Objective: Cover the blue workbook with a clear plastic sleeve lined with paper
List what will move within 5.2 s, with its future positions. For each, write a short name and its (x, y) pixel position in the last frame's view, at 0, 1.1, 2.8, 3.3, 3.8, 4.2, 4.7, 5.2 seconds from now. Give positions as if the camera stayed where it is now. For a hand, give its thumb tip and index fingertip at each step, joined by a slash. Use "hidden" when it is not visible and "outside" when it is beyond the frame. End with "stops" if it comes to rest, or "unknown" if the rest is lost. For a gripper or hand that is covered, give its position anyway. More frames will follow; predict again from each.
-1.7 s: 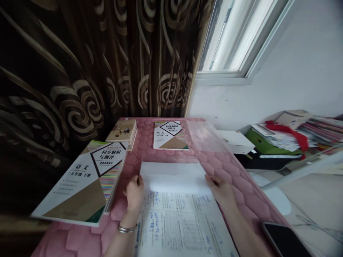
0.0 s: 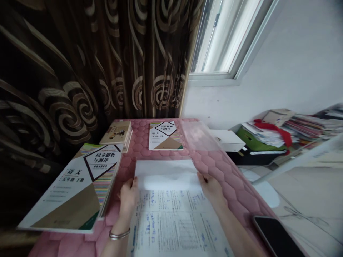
blue math workbook in clear plastic sleeve: (170, 201) (170, 201) hidden (172, 200) (169, 199) (170, 198) (170, 196) (168, 186)

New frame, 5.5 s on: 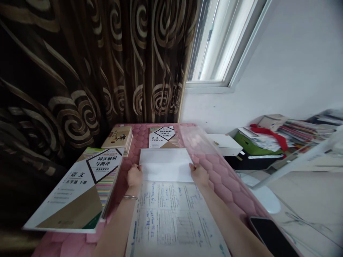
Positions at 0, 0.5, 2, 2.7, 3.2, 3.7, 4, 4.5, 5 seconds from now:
blue math workbook in clear plastic sleeve: (167, 188) (169, 187) (168, 190) (167, 207) (168, 208) (167, 207) stops
left hand: (140, 166)/(138, 168) (166, 177)/(165, 167) (139, 197)/(131, 199) (128, 226)/(125, 214) (159, 210)/(159, 192) (154, 199)/(149, 185) (159, 169)/(156, 160) (161, 170)/(157, 160) (159, 172)/(158, 161)

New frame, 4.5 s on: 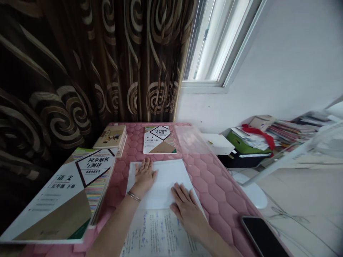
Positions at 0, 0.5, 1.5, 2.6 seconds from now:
left hand: (156, 171)/(152, 160) (153, 172)/(152, 162) (137, 169)/(132, 163) (138, 186)/(131, 176)
right hand: (170, 203)/(169, 188) (147, 168)/(151, 160) (171, 166)/(179, 160) (130, 163)/(137, 161)

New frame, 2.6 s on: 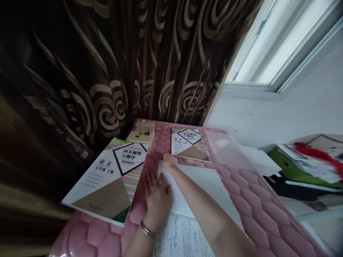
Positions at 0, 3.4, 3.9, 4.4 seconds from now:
blue math workbook in clear plastic sleeve: (190, 216) (189, 213) (192, 215) (211, 224)
left hand: (167, 185)/(160, 173) (250, 256)/(234, 217) unknown
right hand: (158, 160)/(164, 159) (213, 166)/(220, 168) (197, 168)/(196, 165) (230, 175)/(237, 179)

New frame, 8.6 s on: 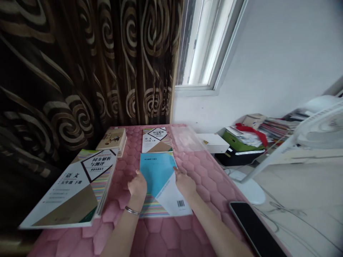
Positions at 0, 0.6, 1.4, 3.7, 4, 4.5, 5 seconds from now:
left hand: (137, 178)/(136, 171) (164, 200)/(158, 185) (159, 206)/(147, 190) (165, 179)/(167, 182) (147, 169)/(149, 171) (148, 179)/(149, 171) (158, 179)/(149, 169)
right hand: (179, 176)/(175, 168) (172, 188)/(169, 178) (138, 167)/(137, 161) unknown

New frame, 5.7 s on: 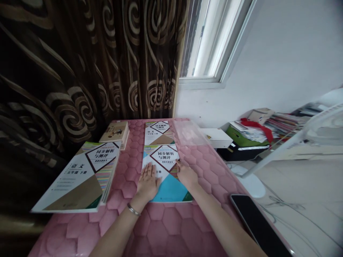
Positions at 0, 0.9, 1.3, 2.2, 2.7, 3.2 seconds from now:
left hand: (158, 176)/(153, 165) (155, 179)/(154, 168) (149, 162)/(149, 155) (143, 183)/(148, 174) (154, 200)/(160, 192) (147, 199)/(154, 195)
right hand: (178, 166)/(176, 160) (168, 189)/(167, 178) (169, 164)/(170, 158) (189, 173)/(181, 169) (158, 201)/(157, 196) (170, 199)/(168, 198)

